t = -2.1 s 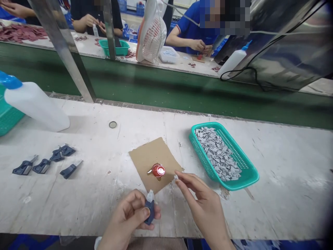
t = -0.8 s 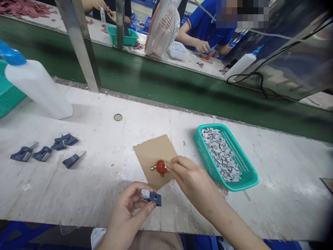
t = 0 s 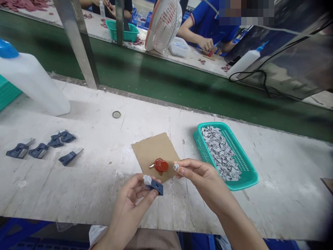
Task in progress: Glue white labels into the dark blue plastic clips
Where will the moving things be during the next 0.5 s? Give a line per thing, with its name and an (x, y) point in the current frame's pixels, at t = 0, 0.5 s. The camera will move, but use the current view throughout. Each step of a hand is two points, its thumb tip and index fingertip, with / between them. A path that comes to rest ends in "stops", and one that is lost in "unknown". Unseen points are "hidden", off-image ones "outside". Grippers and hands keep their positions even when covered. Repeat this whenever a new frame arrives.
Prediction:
small white label: (176, 167) (165, 188)
right hand: (176, 167)/(173, 166) (169, 189)/(163, 191)

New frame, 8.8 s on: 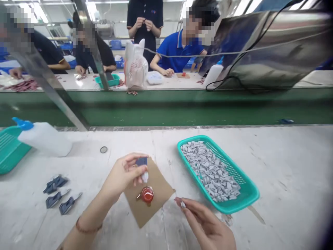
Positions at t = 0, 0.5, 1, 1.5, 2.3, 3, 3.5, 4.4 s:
dark blue plastic clip: (143, 167) (131, 227) (135, 227) (134, 226) (129, 228) (123, 249) (130, 249) (139, 229)
small white label: (183, 204) (146, 197) (144, 194) (143, 200) (136, 227) hidden hidden hidden
left hand: (150, 165)/(147, 159) (133, 231)/(132, 219) (136, 233)/(135, 220) (136, 230)/(132, 216) (132, 229)/(131, 217) (129, 227)/(134, 233) (131, 229)/(138, 237) (137, 237)/(146, 218)
right hand: (179, 207)/(175, 202) (148, 197)/(143, 194) (145, 194)/(141, 192) (143, 201)/(142, 195) (139, 228)/(132, 224) (138, 243)/(118, 245) (136, 247)/outside (147, 238)/(139, 240)

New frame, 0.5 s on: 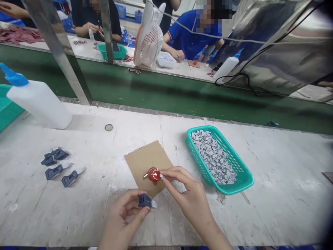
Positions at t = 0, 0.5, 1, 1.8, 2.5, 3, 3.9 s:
dark blue plastic clip: (146, 201) (149, 201) (151, 201) (155, 203) (152, 221) (156, 222) (162, 204)
small white label: (161, 176) (160, 173) (164, 179) (164, 202) hidden hidden hidden
left hand: (149, 205)/(146, 195) (151, 207)/(148, 196) (153, 205)/(148, 192) (159, 204)/(153, 193) (154, 203)/(157, 207) (157, 204)/(159, 211) (165, 211)/(166, 195)
right hand: (164, 177)/(158, 173) (161, 174)/(155, 172) (163, 180)/(162, 174) (165, 203)/(162, 200) (168, 217)/(152, 218) (165, 220)/(158, 223) (170, 212)/(167, 214)

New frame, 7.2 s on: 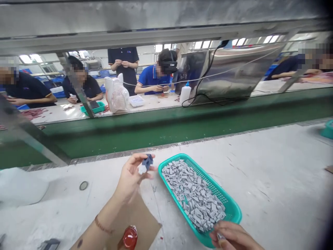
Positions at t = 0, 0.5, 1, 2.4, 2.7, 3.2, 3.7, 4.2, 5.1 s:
dark blue plastic clip: (146, 164) outside outside outside outside outside outside outside outside
small white label: (175, 223) (153, 236) (119, 243) (120, 238) (121, 241) outside outside outside hidden
left hand: (151, 164)/(148, 158) (98, 238)/(97, 226) outside outside outside outside outside outside outside

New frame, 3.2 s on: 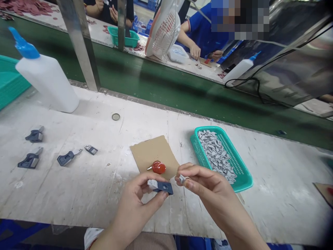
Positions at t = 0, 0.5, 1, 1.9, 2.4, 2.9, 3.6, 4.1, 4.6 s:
dark blue plastic clip: (162, 187) (169, 193) (167, 196) (174, 199) (162, 190) (137, 188) (83, 149) (62, 128) hidden
small white label: (182, 178) (178, 195) (175, 199) hidden hidden hidden hidden hidden hidden
left hand: (166, 191)/(165, 182) (171, 197)/(170, 189) (169, 200)/(169, 191) (176, 203)/(173, 193) (166, 192)/(163, 186) (136, 186)/(138, 179) (91, 152)/(88, 137) unknown
right hand: (182, 178)/(180, 174) (180, 195)/(175, 194) (174, 197)/(170, 197) (183, 187)/(176, 190) (171, 182)/(168, 187) (151, 182)/(137, 178) (261, 206)/(239, 193) (215, 154)/(215, 150) (216, 154)/(217, 156)

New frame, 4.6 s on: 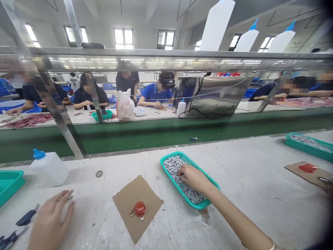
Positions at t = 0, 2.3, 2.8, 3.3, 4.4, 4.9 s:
dark blue plastic clip: (195, 139) (152, 148) (128, 212) (122, 215) (127, 226) (129, 228)
small white label: hidden hidden (137, 195) (148, 200) (133, 202) (132, 203)
left hand: (71, 206)/(71, 194) (112, 200)/(120, 194) (126, 209)/(124, 209) (123, 214)/(121, 213) (126, 227)/(126, 221) (126, 228)/(128, 221)
right hand: (178, 175)/(180, 176) (149, 143)/(151, 145) (136, 192)/(135, 196) (146, 198)/(148, 196) (136, 203)/(131, 202) (134, 203)/(129, 202)

